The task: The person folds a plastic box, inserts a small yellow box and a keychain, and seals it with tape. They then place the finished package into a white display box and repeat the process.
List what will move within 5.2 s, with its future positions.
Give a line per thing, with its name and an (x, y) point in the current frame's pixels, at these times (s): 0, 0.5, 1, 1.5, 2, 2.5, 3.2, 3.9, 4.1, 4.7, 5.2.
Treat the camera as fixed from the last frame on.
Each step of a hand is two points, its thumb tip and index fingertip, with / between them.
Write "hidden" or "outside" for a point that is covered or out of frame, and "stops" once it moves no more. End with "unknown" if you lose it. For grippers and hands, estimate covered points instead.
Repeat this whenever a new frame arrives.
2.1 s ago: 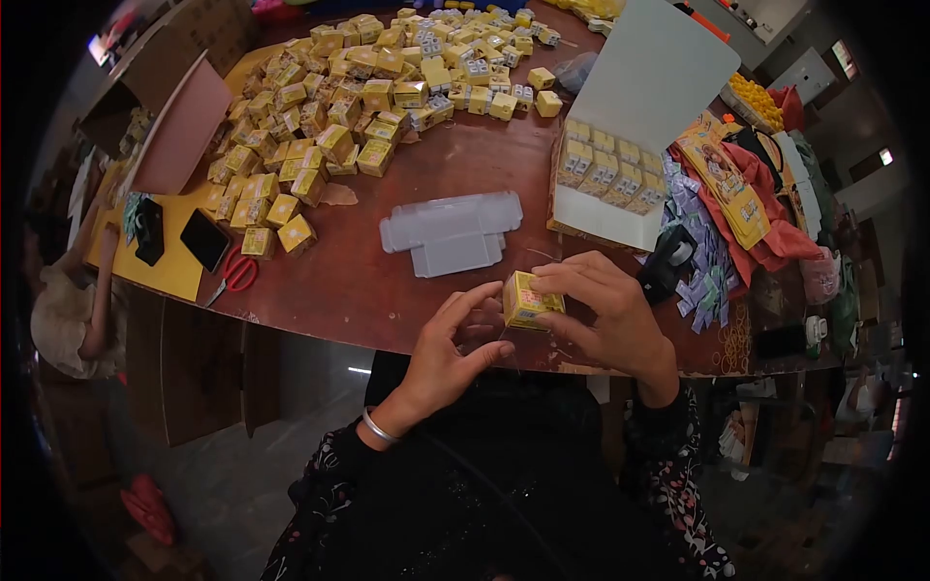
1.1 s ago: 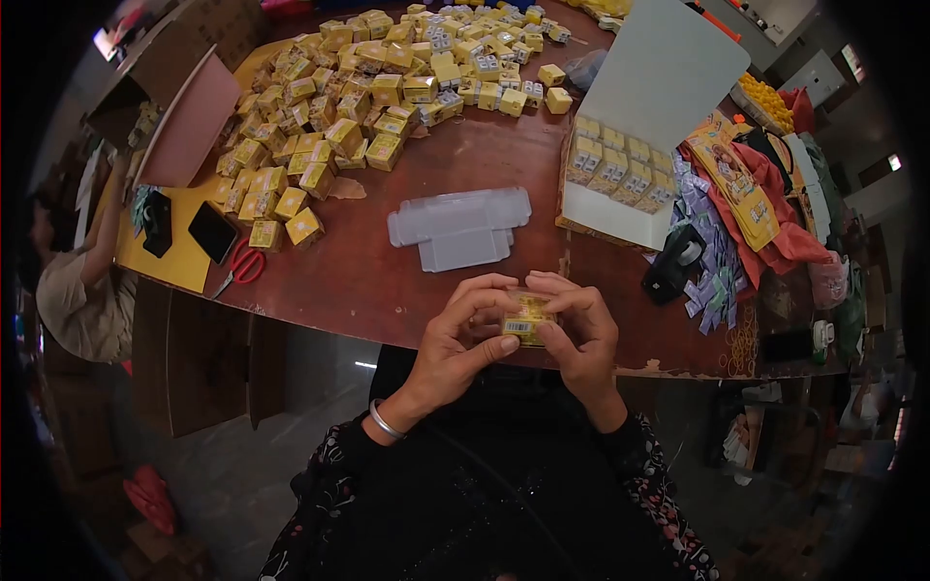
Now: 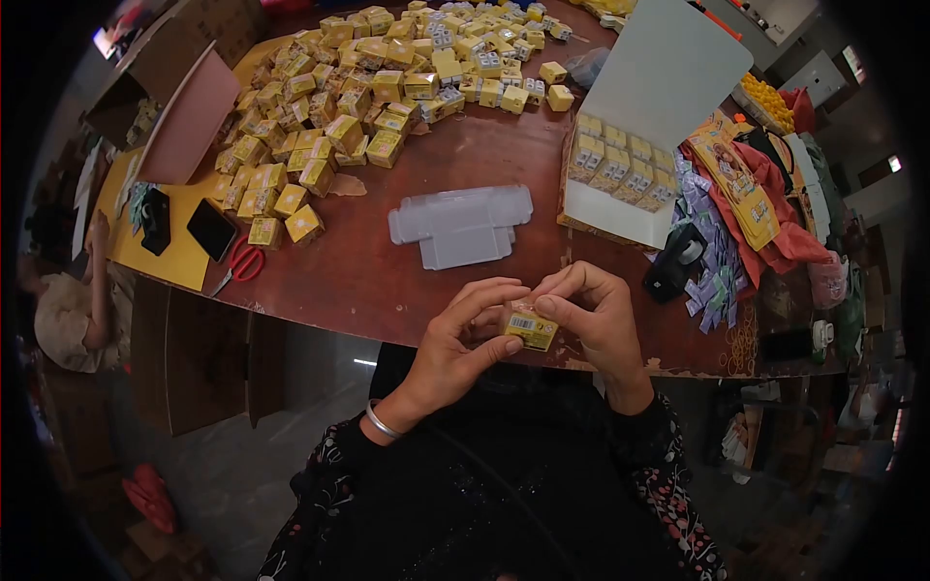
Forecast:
clear plastic box: (530, 324) (531, 325) (533, 327) (525, 311) (548, 310) (546, 311) (535, 298) (534, 309) (532, 312) (537, 268) (482, 256)
small yellow box: (530, 327) (531, 328) (533, 329) (525, 314) (549, 312) (547, 312) (539, 298) (537, 308) (534, 310) (555, 274) (482, 270)
left hand: (521, 344)/(525, 290) (520, 341)/(524, 293) (521, 340)/(524, 294) (515, 336)/(512, 301) (539, 336)/(535, 309) (537, 335)/(533, 306) (530, 333)/(528, 309) (526, 342)/(527, 316) (526, 344)/(526, 314) (490, 313)/(453, 273) (470, 295)/(452, 243)
right hand: (541, 300)/(547, 301) (534, 309)/(542, 309) (540, 304)/(546, 305) (537, 322)/(537, 295) (681, 284)/(676, 286) (684, 285)/(676, 286) (633, 317)/(630, 311) (549, 320)/(566, 309) (547, 325)/(548, 313) (547, 305)/(563, 261) (546, 185)/(546, 151)

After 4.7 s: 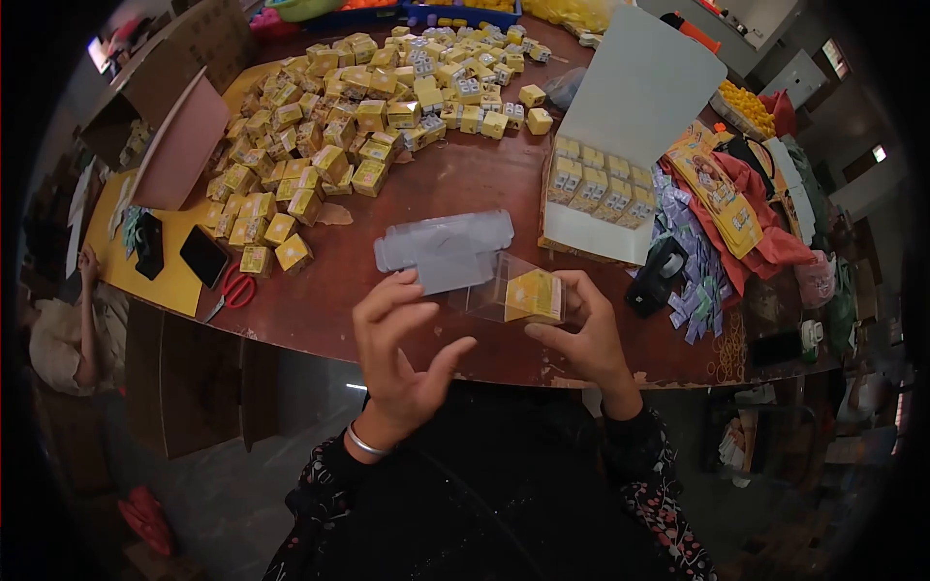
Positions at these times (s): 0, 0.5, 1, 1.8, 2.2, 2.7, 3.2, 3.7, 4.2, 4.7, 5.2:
clear plastic box: (516, 292) (462, 282) (439, 281) (461, 385) (477, 400) (424, 380) (426, 406) (505, 338) (514, 348) (509, 329) (521, 359)
small yellow box: (533, 296) (463, 296) (440, 290) (455, 405) (468, 422) (438, 400) (437, 424) (499, 356) (512, 356) (505, 371) (519, 392)
yellow keyboard keychain: (539, 121) (539, 121) (531, 159) (487, 336) (501, 357) (490, 331) (495, 373) (611, 292) (554, 291) (512, 323) (524, 351)
left hand: (470, 337)/(432, 301) (452, 320)/(433, 271) (435, 313)/(418, 272) (406, 429)/(465, 356) (418, 445)/(479, 378) (389, 391)/(455, 340) (394, 418)/(453, 372) (477, 378)/(487, 313) (499, 379)/(496, 312) (490, 374)/(468, 284) (510, 392)/(513, 322)
right hand: (526, 327)/(541, 284) (524, 210)/(524, 176) (528, 118)/(533, 113) (509, 363)/(476, 292) (529, 353)/(509, 323) (564, 367)/(567, 340) (502, 428)/(488, 369) (600, 333)/(650, 260) (531, 327)/(567, 271) (536, 354)/(547, 258) (529, 352)/(527, 309)

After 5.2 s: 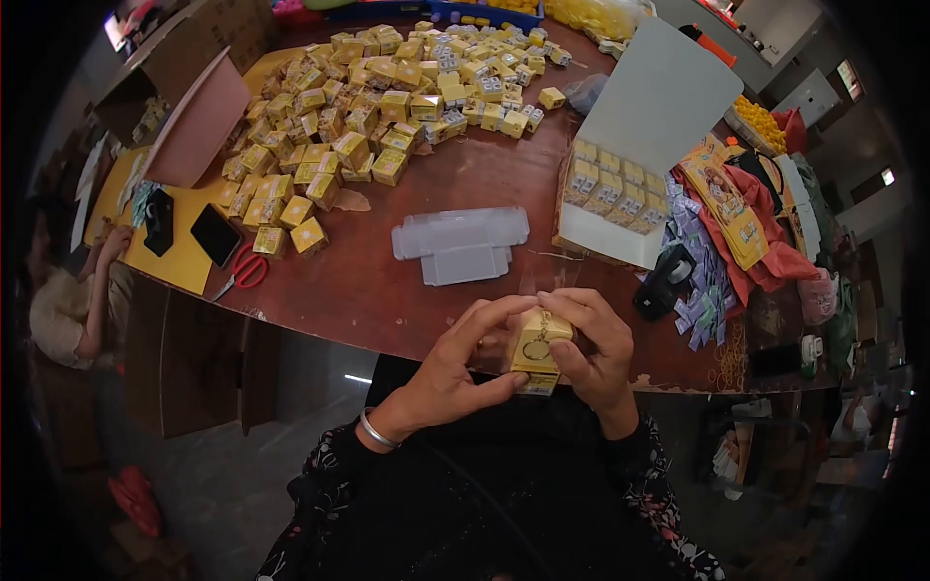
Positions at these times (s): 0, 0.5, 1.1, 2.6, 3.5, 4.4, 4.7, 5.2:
clear plastic box: (539, 349) (532, 354) (528, 357) (528, 334) (539, 341) (533, 314) (522, 316) (512, 312)
small yellow box: (536, 381) (529, 387) (522, 387) (527, 365) (536, 369) hidden hidden (491, 292)
yellow keyboard keychain: (541, 341) (535, 348) (530, 349) (531, 329) (541, 336) (534, 316) (527, 319) (528, 324)
left hand: (526, 380)/(534, 312) (522, 368)/(521, 332) (527, 369)/(518, 314) (517, 348)/(511, 334) (530, 350)/(525, 330) (527, 346)/(526, 336) (519, 347)/(529, 346) (522, 360)/(536, 359)
right hand: (547, 342)/(548, 300) (541, 347)/(552, 324) (545, 339)/(549, 324) (648, 299)/(650, 281) (663, 305)/(658, 309) (592, 348)/(582, 356) (553, 344)/(542, 356) (549, 342)/(542, 357)

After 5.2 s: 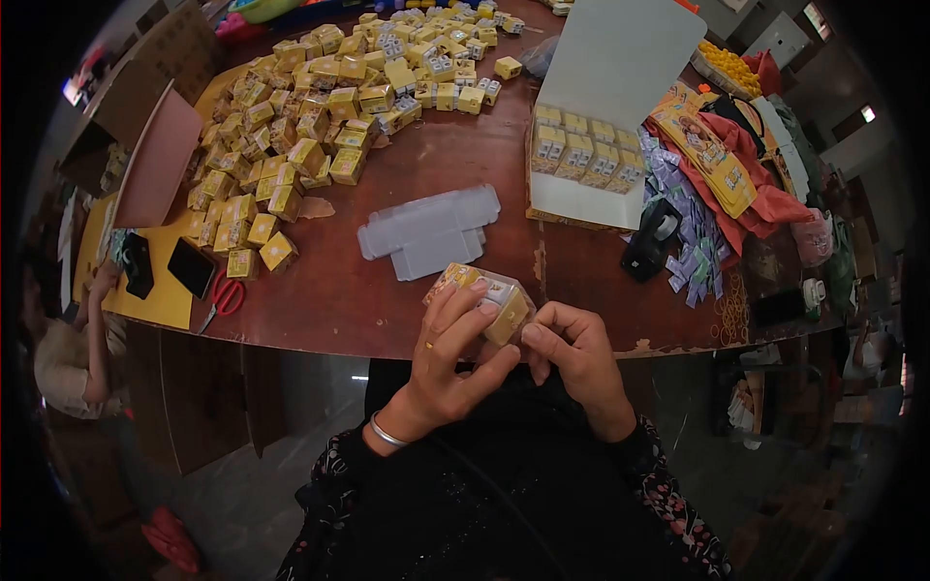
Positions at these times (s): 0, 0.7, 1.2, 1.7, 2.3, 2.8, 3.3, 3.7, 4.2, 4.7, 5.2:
clear plastic box: (484, 301) (489, 303) (487, 299) (479, 297) (480, 298) (488, 302) (516, 330) (518, 334) (504, 300) (523, 281) (581, 233)
small yellow box: (458, 283) (463, 281) (461, 279) (453, 280) (451, 284) (463, 288) (517, 361) (519, 364) (510, 315) (500, 266) (562, 232)
yellow keyboard keychain: (503, 311) (496, 306) (497, 303) (496, 304) (501, 302) (509, 312) (519, 317) (519, 318) (510, 298) (542, 285) (596, 232)
left hand: (503, 350)/(515, 348) (500, 339)/(502, 335) (498, 339)/(502, 333) (501, 343)/(503, 336) (505, 351)/(517, 345) (510, 349)/(517, 347) (510, 346)/(504, 321) (504, 340)/(497, 315) (506, 333)/(510, 321) (533, 342)/(529, 313) (555, 558)/(617, 567)
right hand: (528, 327)/(525, 342) (553, 310)/(538, 318) (533, 324)/(528, 327) (531, 326)/(526, 331) (525, 324)/(526, 332) (527, 326)/(516, 332) (514, 332)/(524, 267) (518, 335)/(520, 302) (587, 266)/(562, 253) (530, 320)/(535, 261) (584, 239)/(600, 210)

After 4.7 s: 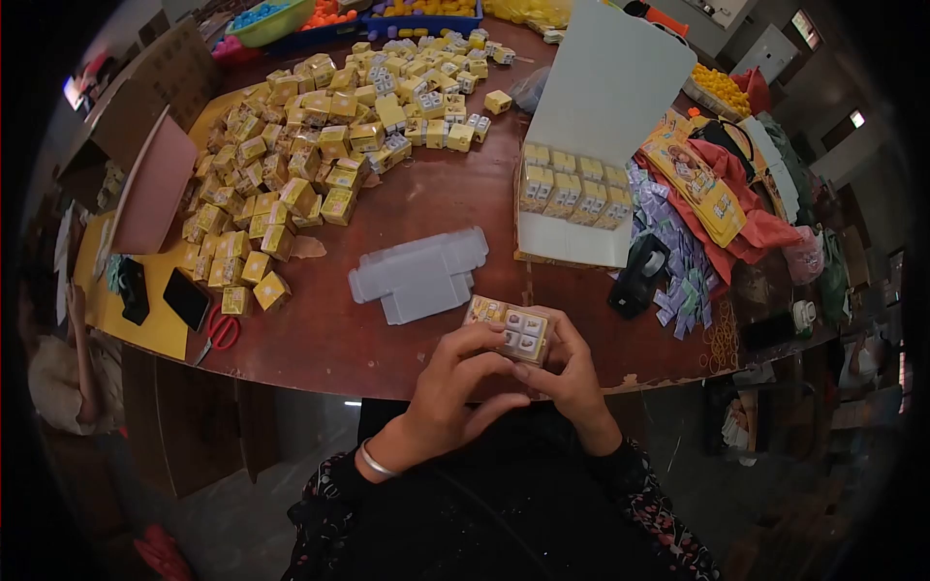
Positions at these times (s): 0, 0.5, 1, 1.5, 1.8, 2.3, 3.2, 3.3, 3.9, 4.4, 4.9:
clear plastic box: (509, 330) (567, 276) (540, 203) (537, 213) stops
small yellow box: (487, 315) (549, 275) (540, 213) (534, 223) stops
yellow keyboard keychain: (526, 336) (582, 276) (541, 195) (540, 206) stops
clear plastic box: (420, 275) (420, 275) (420, 275) (435, 270) (431, 278) (443, 323) (456, 360) (448, 360) (359, 354) (342, 355) (389, 388)
small yellow box: (298, 196) (298, 196) (298, 196) (298, 196) (298, 196) (298, 196) (298, 196) (298, 196) (297, 194) (338, 229) (431, 321)
left hand: (516, 393)/(512, 368) outside outside/(610, 550) (418, 279)/(404, 238) (412, 270)/(405, 236) (413, 319)/(423, 303) (427, 368)/(433, 335) (417, 389)/(426, 340) (342, 384)/(329, 343) (317, 384)/(317, 340) (333, 410)/(384, 343)
right hand: (515, 370)/(520, 311) (570, 285)/(586, 254) (543, 229)/(542, 187) (568, 249)/(572, 220) (558, 281)/(558, 259) (476, 340)/(467, 310) (479, 317)/(468, 315) (460, 309)/(451, 312) (298, 210)/(300, 170) (359, 245)/(332, 200) (461, 357)/(438, 301)

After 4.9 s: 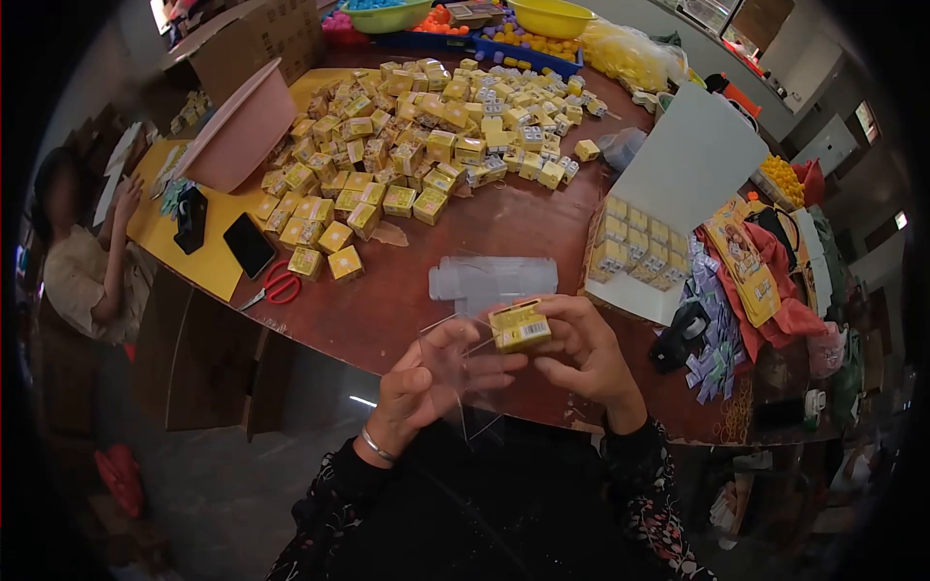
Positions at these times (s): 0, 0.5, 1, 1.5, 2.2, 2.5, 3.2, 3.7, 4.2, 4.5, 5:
clear plastic box: (468, 375) (520, 353) (510, 370) (527, 354) (532, 369) (537, 377) (536, 381) (529, 363) (537, 369) (542, 370) (536, 363)
small yellow box: (519, 325) (607, 295) (557, 331) (539, 348) (535, 372) (540, 380) (541, 383) (544, 364) (552, 369) (557, 370) (549, 362)
left hand: (425, 378)/(480, 332) (501, 395)/(505, 333) (511, 391)/(510, 336) (515, 383)/(511, 328) (522, 384)/(526, 345) (523, 387)/(528, 359) (528, 390)/(534, 359) (529, 381)/(530, 362) (541, 386)/(542, 366) (546, 385)/(546, 366) (536, 385)/(537, 367)
right hand: (540, 361)/(536, 308) (612, 313)/(627, 259) (564, 361)/(571, 310) (545, 361)/(544, 321) (550, 374)/(555, 350) (543, 382)/(558, 369) (552, 372)/(553, 369) (696, 344)/(698, 334) (686, 348)/(679, 351) (677, 358)/(671, 361) (671, 371)/(668, 372)

